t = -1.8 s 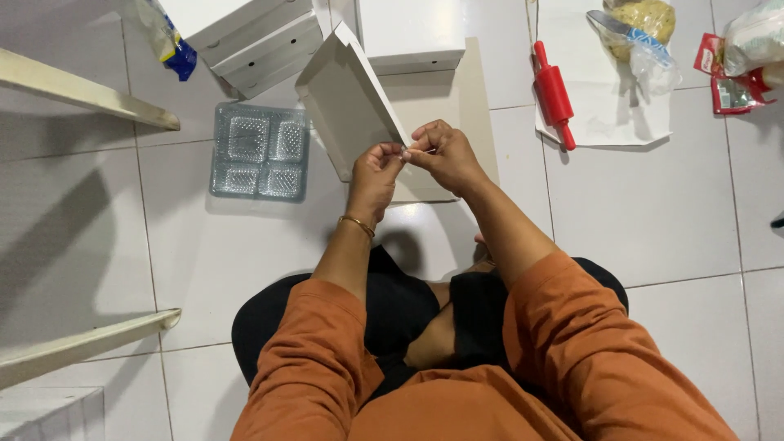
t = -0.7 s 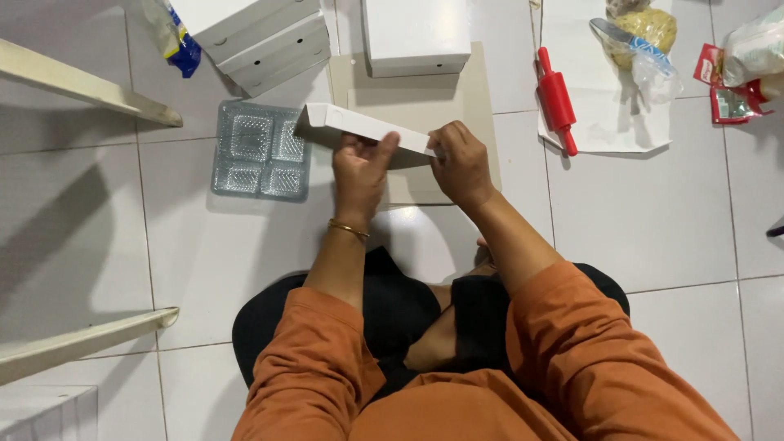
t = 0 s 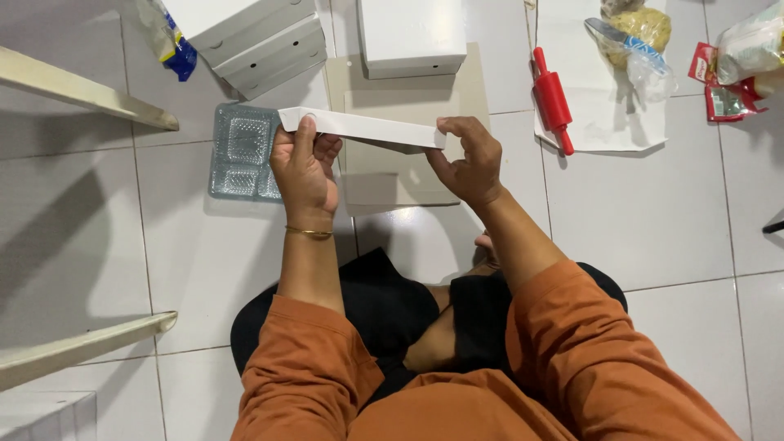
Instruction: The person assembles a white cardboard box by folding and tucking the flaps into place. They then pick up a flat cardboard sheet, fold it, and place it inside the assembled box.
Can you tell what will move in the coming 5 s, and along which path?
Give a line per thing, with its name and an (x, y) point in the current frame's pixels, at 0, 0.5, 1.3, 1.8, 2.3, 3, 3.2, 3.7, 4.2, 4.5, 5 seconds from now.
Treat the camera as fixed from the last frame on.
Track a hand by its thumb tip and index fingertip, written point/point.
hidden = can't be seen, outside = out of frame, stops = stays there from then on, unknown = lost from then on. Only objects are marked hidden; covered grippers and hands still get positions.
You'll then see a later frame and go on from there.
shallow white cardboard box: (365, 132) (387, 141) (406, 146) (378, 151) (371, 149) (370, 147) (361, 162) (357, 130) (343, 139) (357, 132) (387, 128)
left hand: (306, 119)/(308, 118) (311, 124)/(321, 134) (396, 146)/(403, 161) (390, 149)/(390, 149) (394, 150)/(406, 152) (393, 151)/(393, 153) (397, 149)/(397, 151) (398, 151)/(404, 152) (396, 151)/(406, 154) (390, 151)/(390, 154) (367, 141)/(373, 146)
right hand: (427, 140)/(442, 130) (457, 122)/(456, 126) (413, 148)/(414, 140) (415, 136)/(415, 137) (407, 139)/(409, 141) (407, 140)/(410, 144) (404, 145)/(406, 148) (403, 158)/(408, 154) (400, 157)/(406, 159) (397, 155)/(399, 157) (382, 171)/(401, 137)

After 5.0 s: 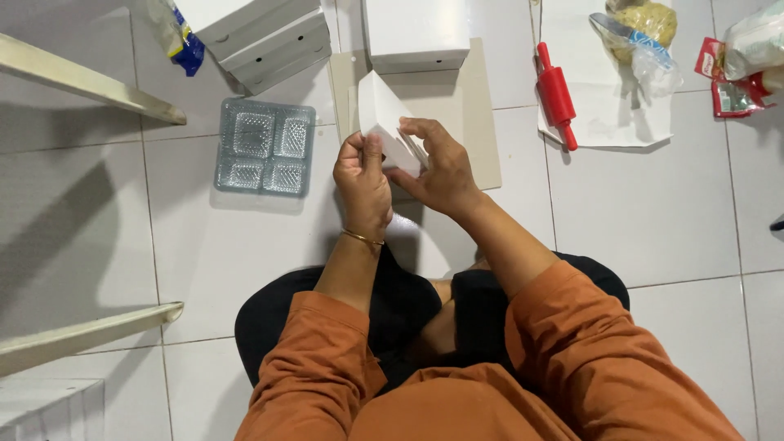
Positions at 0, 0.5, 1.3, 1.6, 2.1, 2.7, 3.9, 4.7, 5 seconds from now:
shallow white cardboard box: (390, 123) (488, 224) (448, 252) (435, 229) (424, 200) outside (430, 22) stops
small flat cardboard sheet: (423, 116) (423, 116) (423, 116) (423, 116) (423, 116) (423, 116) (409, 138) (401, 141) (381, 136)
left hand: (370, 136)/(376, 141) (369, 154)/(391, 150) (361, 173)/(355, 151) (355, 167)/(347, 145) (365, 154)/(352, 139) (376, 168)/(351, 158) (376, 177)/(358, 177) (356, 177)/(339, 176) (344, 179)/(326, 179)
right hand: (384, 165)/(404, 131) (436, 150)/(482, 93) (467, 156)/(473, 121) (461, 156)/(464, 134) (468, 170)/(467, 136) (477, 48)/(512, 28) (482, 137)/(516, 124) (484, 138)/(497, 132) (510, 118)/(521, 107)

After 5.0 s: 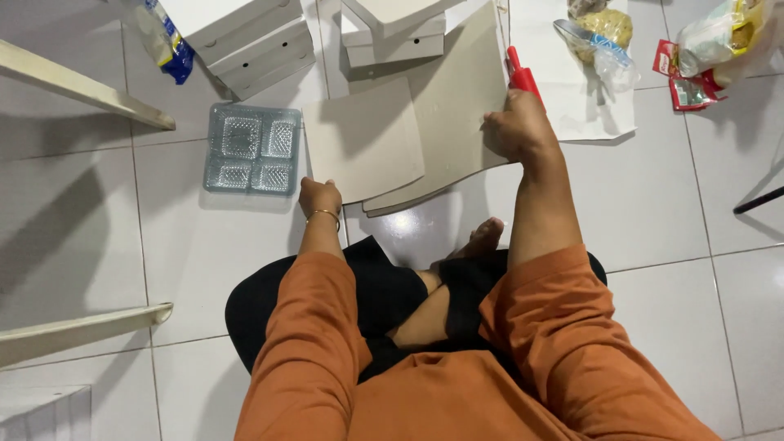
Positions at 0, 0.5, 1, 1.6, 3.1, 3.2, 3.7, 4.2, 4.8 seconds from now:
large die-cut cardboard sheet: (447, 116) (511, 100) (487, 137) (429, 142) (403, 137) stops
large die-cut cardboard sheet: (441, 135) (508, 109) (480, 140) (425, 141) (401, 145) (402, 146) hidden hidden hidden
left hand: (331, 184)/(314, 185) (334, 189)/(322, 177) (354, 181)/(346, 179) (319, 156)/(320, 144) (336, 166)/(334, 152) (334, 168)/(324, 149) (379, 224)/(392, 182) (379, 217)/(389, 183) (384, 202)/(385, 187)
right hand: (483, 121)/(494, 111) (564, 101)/(571, 86) (532, 141)/(536, 128) (510, 157)/(512, 141) (462, 162)/(474, 155) (468, 158)/(478, 150) (424, 209)/(417, 178) (409, 205)/(409, 193) (408, 206)/(407, 187)

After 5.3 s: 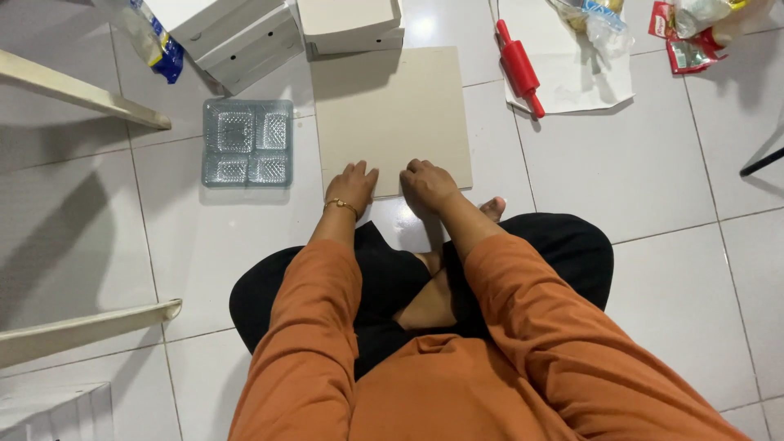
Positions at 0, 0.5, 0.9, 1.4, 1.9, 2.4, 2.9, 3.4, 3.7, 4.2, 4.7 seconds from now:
large die-cut cardboard sheet: (391, 123) (391, 117) (387, 115) (381, 120) (381, 119) (377, 128) (377, 138) (389, 137) (394, 133) (397, 125) (397, 122)
left hand: (368, 203)/(373, 174) (378, 189)/(382, 168) (370, 180)/(381, 164) (387, 201)/(387, 176) (386, 205)/(384, 181) (432, 203)/(416, 170) (400, 177)/(403, 173) (392, 176)/(408, 170) (373, 190)/(384, 175) (379, 190)/(380, 173) (380, 194)/(380, 191)
right hand: (408, 189)/(407, 182) (412, 196)/(405, 164) (429, 185)/(442, 159) (436, 173)/(447, 155) (442, 161)/(459, 161) (437, 161)/(438, 159) (424, 162)/(431, 146) (459, 157)/(452, 119) (449, 161)/(446, 161) (402, 183)/(392, 176) (395, 197)/(392, 193)

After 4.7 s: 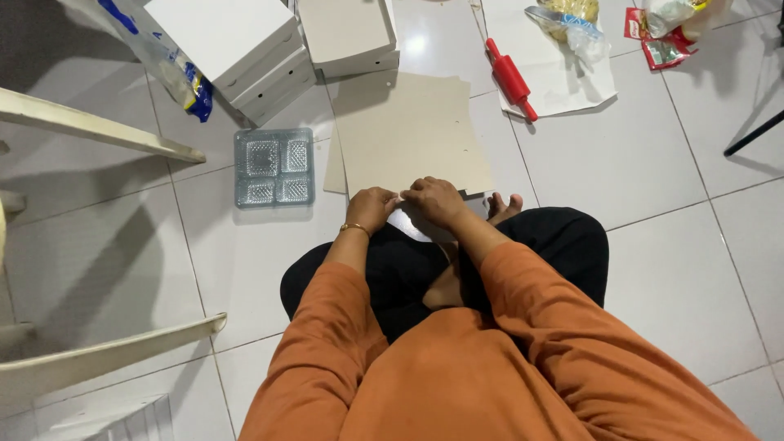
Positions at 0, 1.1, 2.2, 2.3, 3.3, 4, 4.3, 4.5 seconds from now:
large die-cut cardboard sheet: (407, 135) (405, 135) (404, 126) (404, 123) (398, 109) stops
left hand: (397, 200)/(396, 198) (400, 217)/(398, 204) (389, 179)/(389, 179) (389, 178)/(389, 175) (387, 166)/(373, 136) (384, 167)/(366, 139) stops
right hand: (411, 201)/(407, 198) (416, 207)/(417, 203) (424, 177)/(426, 175) (427, 176)/(429, 177) (433, 152)/(447, 130) (394, 193)/(390, 170) (402, 192)/(411, 161) (409, 186)/(421, 157)

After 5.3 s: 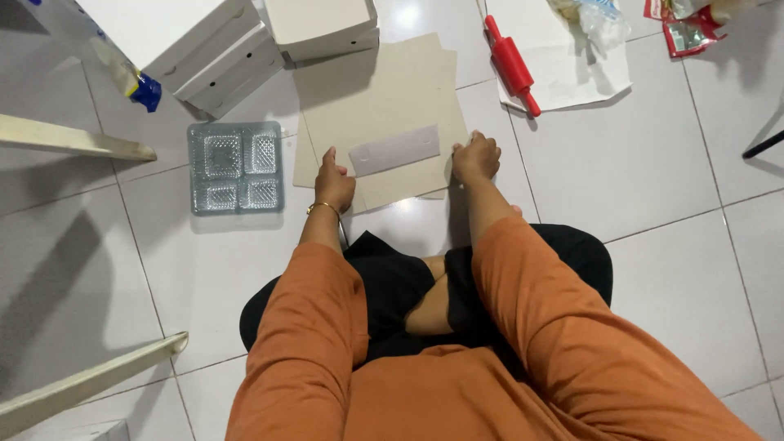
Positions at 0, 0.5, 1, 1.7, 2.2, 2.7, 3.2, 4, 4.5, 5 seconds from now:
large die-cut cardboard sheet: (382, 110) (372, 123) (378, 133) (341, 135) (353, 134) (377, 182) (359, 193) (371, 126) stops
left hand: (350, 183)/(333, 152) (335, 155)/(329, 153) (284, 120)/(285, 140) (276, 145)/(280, 132) (356, 123)/(157, 68) (322, 136)/(282, 90) (314, 143)/(252, 120) (346, 165)/(350, 150) (365, 195)/(355, 159) (361, 185)/(361, 186)
right hand: (455, 148)/(472, 138) (443, 145)/(462, 130) (543, 103)/(490, 84) (485, 110)/(494, 103) (431, 88)/(438, 80) (385, 152)/(400, 51) (375, 169)/(377, 170) (395, 151)/(386, 141) (420, 166)/(425, 169) (422, 170)/(424, 169)

